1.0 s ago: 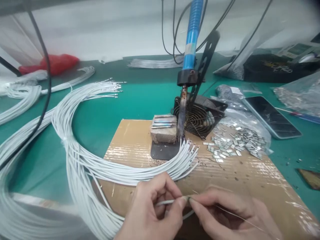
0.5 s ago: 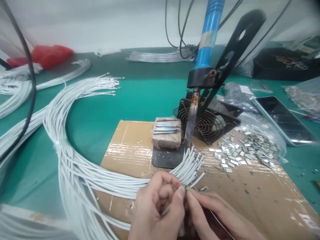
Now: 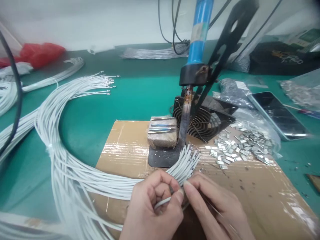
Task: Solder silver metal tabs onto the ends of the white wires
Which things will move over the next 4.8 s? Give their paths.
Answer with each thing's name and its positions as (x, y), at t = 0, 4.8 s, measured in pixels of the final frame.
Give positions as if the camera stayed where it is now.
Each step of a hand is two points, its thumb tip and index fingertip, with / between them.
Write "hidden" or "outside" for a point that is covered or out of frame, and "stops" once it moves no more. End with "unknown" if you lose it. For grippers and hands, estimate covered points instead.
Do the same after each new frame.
white wire: (163, 202) (160, 163)
left hand: (186, 193)/(177, 198) (175, 156)/(175, 158)

